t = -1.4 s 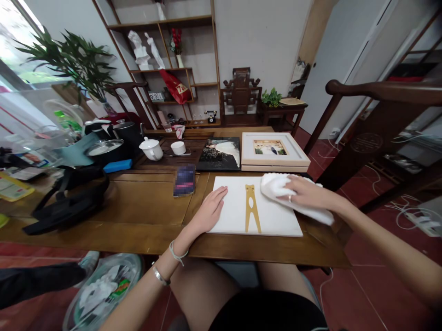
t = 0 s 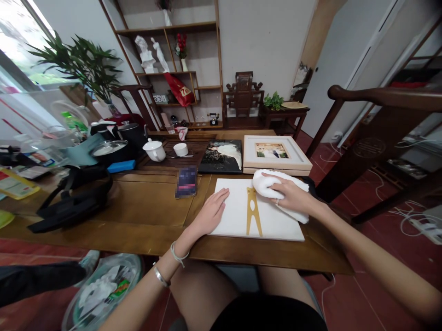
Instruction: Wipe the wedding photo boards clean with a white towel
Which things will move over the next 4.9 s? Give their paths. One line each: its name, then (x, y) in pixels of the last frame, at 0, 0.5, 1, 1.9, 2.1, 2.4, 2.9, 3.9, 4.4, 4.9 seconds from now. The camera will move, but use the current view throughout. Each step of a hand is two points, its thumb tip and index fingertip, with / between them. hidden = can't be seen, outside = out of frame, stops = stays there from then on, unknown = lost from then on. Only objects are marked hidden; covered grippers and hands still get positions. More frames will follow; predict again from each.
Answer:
white towel: (276, 188) (276, 209) (263, 222) (252, 210) (248, 204) (251, 228) (257, 227) (291, 206) (264, 186) (282, 189)
right hand: (275, 200)/(267, 199) (284, 229)/(271, 228) (276, 248)/(258, 245) (245, 230)/(240, 225) (238, 224)/(235, 216) (251, 254)/(244, 249) (271, 253)/(255, 255) (301, 226)/(292, 227) (262, 186)/(255, 185) (280, 186)/(270, 190)

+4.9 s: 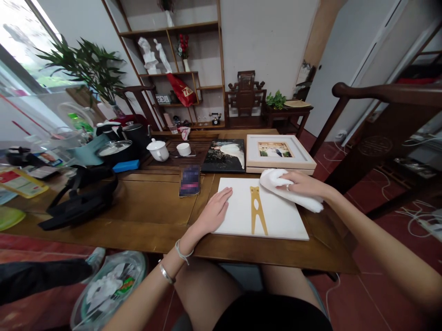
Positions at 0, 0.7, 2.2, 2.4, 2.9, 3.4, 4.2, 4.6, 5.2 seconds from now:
white towel: (285, 188) (240, 182) (255, 215) (255, 218) (256, 213) (277, 190) (283, 191) (300, 232) (257, 184)
right hand: (283, 185)/(273, 189) (239, 181)/(234, 184) (247, 244)/(240, 233) (251, 248)/(243, 238) (261, 242)/(250, 236) (274, 199)/(265, 198) (286, 199)/(285, 199) (305, 255)/(293, 253) (253, 186)/(249, 187)

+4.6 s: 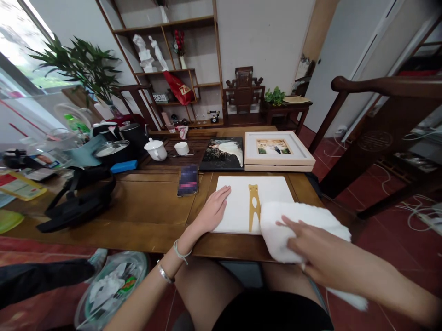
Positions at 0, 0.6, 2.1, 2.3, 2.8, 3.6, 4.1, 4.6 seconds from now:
white towel: (298, 230) (256, 183) (282, 184) (287, 193) (278, 192) (261, 184) (253, 217) (253, 223)
right hand: (304, 252)/(292, 251) (251, 184)/(247, 186) (278, 197)/(273, 193) (289, 214)/(279, 211) (269, 200)/(262, 195) (254, 201)/(247, 195) (245, 245)/(243, 234) (241, 253)/(237, 242)

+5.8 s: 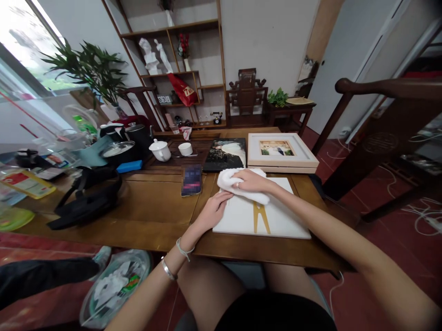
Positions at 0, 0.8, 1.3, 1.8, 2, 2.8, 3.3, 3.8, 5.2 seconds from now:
white towel: (240, 183) (291, 210) (281, 192) (272, 195) (262, 193) (259, 209) (256, 206) (250, 191) (293, 192)
right hand: (236, 185)/(234, 189) (296, 224)/(288, 221) (278, 204)/(272, 203) (263, 204)/(257, 202) (251, 216)/(245, 209) (251, 229)/(247, 226) (238, 229)/(237, 218) (244, 196)/(243, 194) (290, 200)/(283, 198)

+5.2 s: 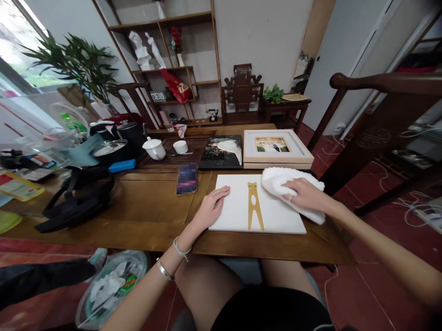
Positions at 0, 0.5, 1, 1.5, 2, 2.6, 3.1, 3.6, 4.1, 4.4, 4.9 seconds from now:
white towel: (288, 188) (288, 191) (299, 231) (269, 187) (265, 191) (255, 208) (251, 210) (249, 188) (254, 181) (287, 193) (286, 186)
right hand: (285, 196)/(279, 194) (281, 193)/(277, 193) (303, 240)/(291, 244) (258, 204)/(250, 197) (258, 205)/(249, 200) (255, 231)/(245, 226) (234, 236)/(230, 227) (239, 194)/(236, 192) (247, 183)/(242, 186) (284, 208)/(276, 204) (278, 194)/(280, 191)

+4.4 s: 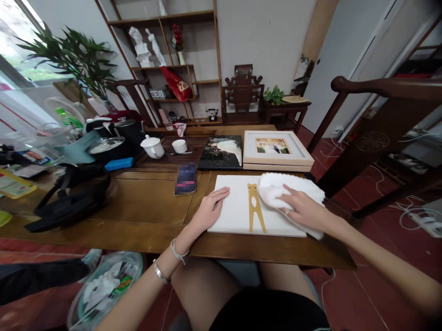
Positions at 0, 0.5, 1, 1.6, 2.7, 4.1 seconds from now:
white towel: (287, 195) (286, 188) (306, 231) (280, 227) (249, 184) (270, 185)
right hand: (284, 210)/(276, 206) (278, 196)/(280, 193) (304, 241)/(300, 234) (288, 248)/(271, 251) (243, 188)/(236, 189) (261, 193)/(250, 188)

